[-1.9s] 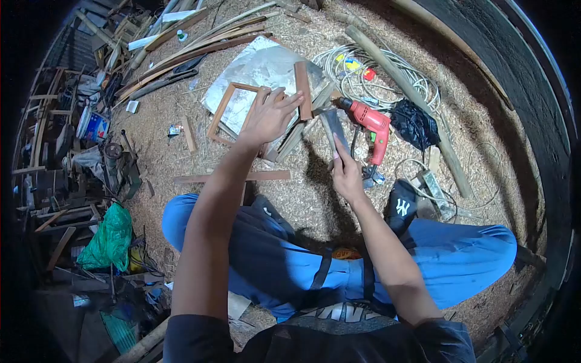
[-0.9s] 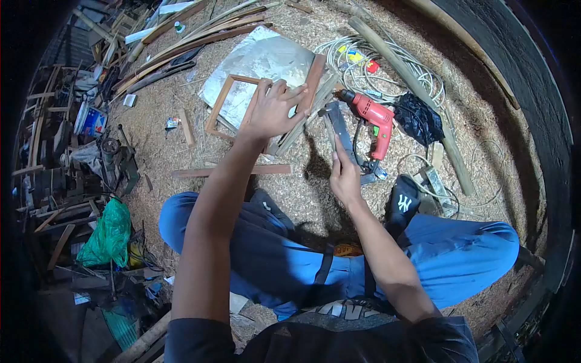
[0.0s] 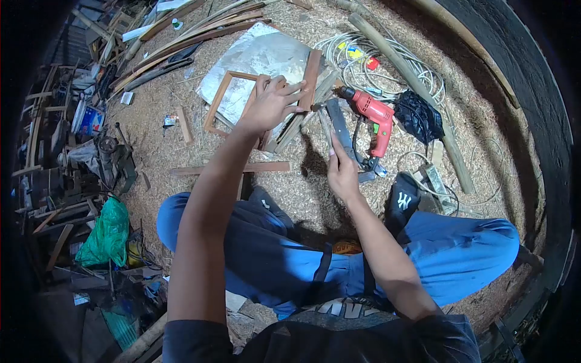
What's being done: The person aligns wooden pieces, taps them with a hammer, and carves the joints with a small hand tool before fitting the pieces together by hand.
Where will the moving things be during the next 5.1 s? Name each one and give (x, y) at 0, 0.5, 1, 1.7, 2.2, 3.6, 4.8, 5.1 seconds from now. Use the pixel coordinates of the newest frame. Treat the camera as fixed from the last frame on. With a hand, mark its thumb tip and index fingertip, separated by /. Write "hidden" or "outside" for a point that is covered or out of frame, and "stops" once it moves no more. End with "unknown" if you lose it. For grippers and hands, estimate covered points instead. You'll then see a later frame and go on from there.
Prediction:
hammer with wooden handle: (330, 139) (339, 130) (334, 142) (350, 186) hidden hidden (337, 152) (337, 152)
reddish-brown joined wooden slats: (310, 80) (312, 80) (325, 88) (310, 104) (309, 129) (322, 148) (298, 117) (298, 117)
left hand: (300, 107)/(306, 87) (302, 106)/(308, 87) (309, 113)/(312, 92) (299, 74)/(289, 92) (311, 99)/(285, 84) (327, 120)/(320, 108) (289, 125)/(290, 118) (286, 124)/(288, 115)
right hand: (333, 150)/(334, 127) (340, 146)/(343, 123) (337, 149)/(337, 131) (343, 130)/(344, 118) (319, 147)/(326, 126) (324, 136)/(321, 133) (345, 176)/(349, 165) (345, 175)/(350, 165)

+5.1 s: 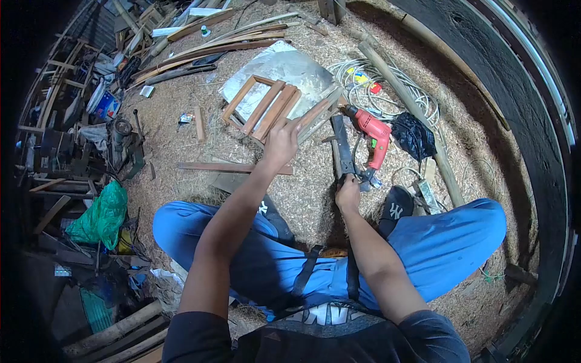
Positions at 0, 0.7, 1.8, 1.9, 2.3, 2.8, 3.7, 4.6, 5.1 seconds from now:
hammer with wooden handle: (337, 163) (338, 163) (324, 107) (311, 95) (294, 85) (285, 85) (347, 126) (344, 123) (342, 123)
reddish-brown joined wooden slats: (307, 119) (299, 125) (274, 123) (274, 123) (274, 123) (274, 123) (301, 109) (307, 106) (308, 104)
rectangular wooden frame: (253, 105) (253, 105) (249, 103) (250, 103) (252, 100) (244, 83) (251, 86) stops
left hand: (296, 124)/(299, 118) (298, 130)/(287, 115) (263, 119)/(252, 109) (261, 120)/(253, 110) (258, 117)/(257, 110) (250, 92)/(246, 89) (301, 107)/(296, 107) (312, 100)/(308, 100) (312, 98)/(308, 101)
right hand: (343, 183)/(348, 174) (341, 187)/(349, 174) (320, 127)/(329, 125) (310, 116)/(318, 112) (296, 106)/(301, 100) (286, 101)/(292, 95) (348, 147)/(352, 128) stops

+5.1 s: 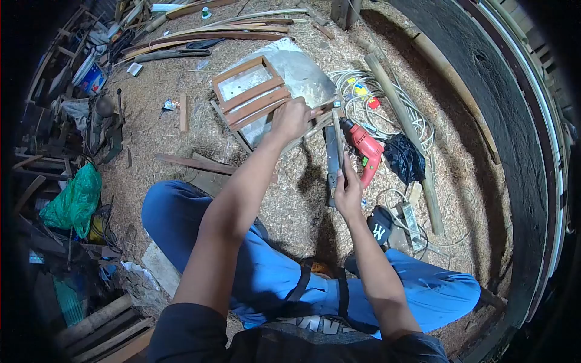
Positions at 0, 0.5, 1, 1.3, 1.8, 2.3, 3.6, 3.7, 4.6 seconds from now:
hammer with wooden handle: (340, 141) (340, 140) (343, 140) (341, 140) (342, 139) (356, 131) (361, 133) (380, 120) (355, 138)
right hand: (342, 170)/(346, 151) (340, 169)/(347, 149) (344, 171)/(350, 151) (341, 170)/(348, 150) (342, 169)/(349, 149) (352, 163)/(361, 140) (359, 164)/(367, 143) (365, 159)/(379, 138) (351, 171)/(358, 152)

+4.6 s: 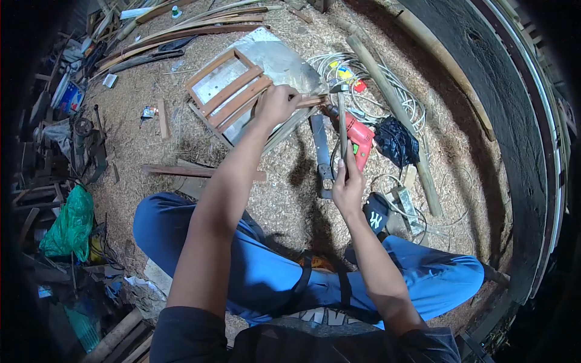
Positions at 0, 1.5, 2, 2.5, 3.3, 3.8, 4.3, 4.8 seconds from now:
hammer with wooden handle: (343, 127) (334, 140) (339, 139) (334, 157) (331, 167) (329, 173) stops
reddish-brown joined wooden slats: (299, 103) (289, 114) (293, 120) (299, 111) (304, 159) (303, 177) (312, 143) (306, 129)
left hand: (306, 95)/(298, 95) (296, 107)/(292, 107) (309, 111)/(303, 113) (309, 109)/(301, 104) (304, 144)/(301, 118) (316, 162)/(313, 137) (314, 129)/(315, 73) (316, 107)/(309, 63)
right hand: (342, 164)/(348, 144) (335, 177)/(342, 155) (339, 174)/(346, 151) (338, 179)/(342, 163) (309, 130)/(320, 103) (318, 144)/(322, 122) (323, 123)/(320, 85) (321, 95)/(314, 69)

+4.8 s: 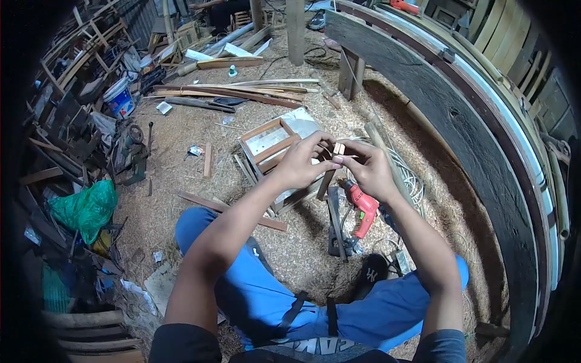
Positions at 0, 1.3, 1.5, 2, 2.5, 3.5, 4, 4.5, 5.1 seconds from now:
reddish-brown joined wooden slats: (329, 176) (333, 171) (328, 176) (340, 169) (330, 175) (324, 181) (325, 181) (318, 176) (316, 177)
left hand: (336, 165)/(335, 139) (341, 156)/(337, 141) (339, 157)/(336, 138) (345, 162)/(346, 133) (346, 156)/(342, 138) (334, 132)/(343, 137) (334, 129)/(342, 145) (339, 124)/(341, 144) (338, 125)/(337, 144)
right hand: (339, 157)/(337, 142) (344, 146)/(343, 137) (344, 146)/(343, 138) (345, 152)/(343, 141) (345, 147)/(343, 140) (336, 137)/(342, 144) (338, 138)/(347, 143) (336, 141)/(343, 142) (333, 143)/(340, 143)

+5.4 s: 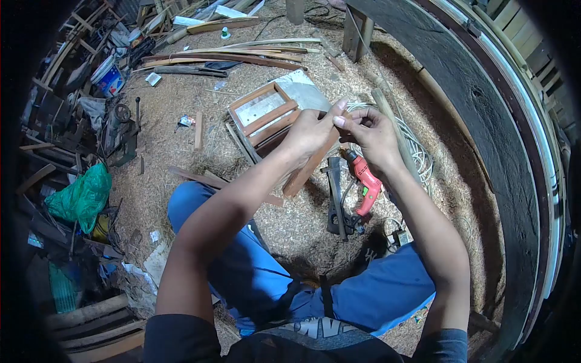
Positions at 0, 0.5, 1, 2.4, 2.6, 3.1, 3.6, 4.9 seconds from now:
reddish-brown joined wooden slats: (312, 160) (312, 160) (313, 169) (340, 115) (337, 115) (336, 112) (321, 98) (325, 98)
left hand: (345, 100)/(339, 123) (341, 97)/(336, 118) (338, 96)/(336, 121) (331, 101)/(338, 116) (328, 99)/(336, 117) (315, 85)/(325, 96) (271, 76)/(285, 88) (291, 78)/(293, 81)
right hand: (336, 117)/(344, 116) (330, 118)/(340, 121) (333, 119)/(345, 128) (340, 117)/(346, 119) (337, 114)/(345, 118) (348, 114)/(346, 119) (374, 107)/(365, 106) (378, 104)/(369, 99)

